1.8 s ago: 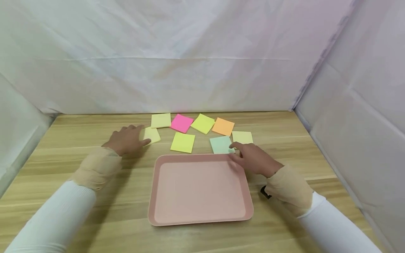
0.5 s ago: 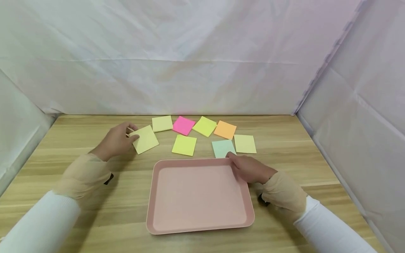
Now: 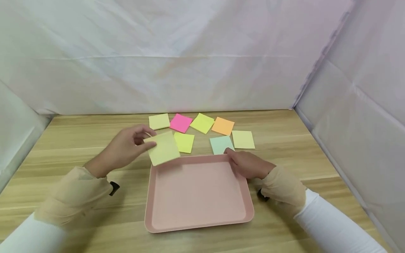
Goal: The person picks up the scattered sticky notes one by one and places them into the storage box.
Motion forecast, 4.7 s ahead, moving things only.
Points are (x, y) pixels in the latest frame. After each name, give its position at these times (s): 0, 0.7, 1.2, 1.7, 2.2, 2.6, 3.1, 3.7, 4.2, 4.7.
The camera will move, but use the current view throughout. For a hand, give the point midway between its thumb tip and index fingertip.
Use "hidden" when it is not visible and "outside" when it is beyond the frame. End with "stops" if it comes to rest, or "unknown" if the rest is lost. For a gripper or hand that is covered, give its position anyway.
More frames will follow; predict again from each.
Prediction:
pale yellow sticky note pad: (163, 148) (175, 179) (171, 183) stops
left hand: (155, 141) (170, 172) (166, 176) (167, 172) (162, 163) stops
right hand: (228, 160) (228, 160) (227, 160) (227, 160) (227, 159) (227, 161) (240, 136) (239, 137) (242, 136) (241, 125)

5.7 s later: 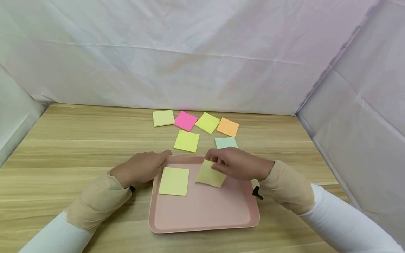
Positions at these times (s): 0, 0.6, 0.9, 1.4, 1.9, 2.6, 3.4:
pale yellow sticky note pad: (212, 174) (203, 183) stops
right hand: (209, 166) (200, 175) (200, 177) (201, 175) (217, 139) (223, 131) (228, 129)

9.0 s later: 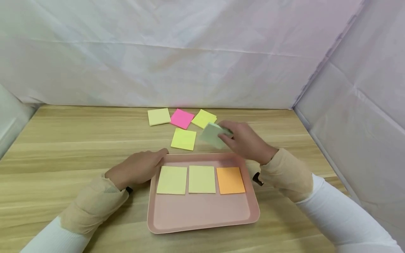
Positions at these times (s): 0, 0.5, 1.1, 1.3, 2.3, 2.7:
mint green sticky note pad: (215, 136) (186, 187) (172, 207) stops
right hand: (216, 136) (188, 187) (174, 198) (175, 201) (185, 158) (211, 122)

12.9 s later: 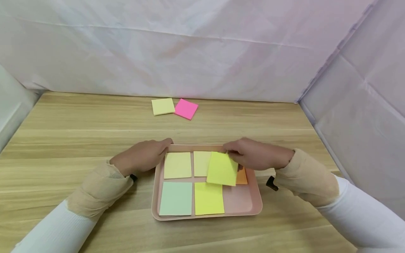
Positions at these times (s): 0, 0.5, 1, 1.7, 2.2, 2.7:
orange sticky note pad: (240, 175) (240, 175) (240, 175) (231, 165) stops
neon yellow sticky note pad: (223, 169) (237, 193) stops
right hand: (223, 159) (238, 181) (236, 190) (242, 187) (233, 172) (238, 145)

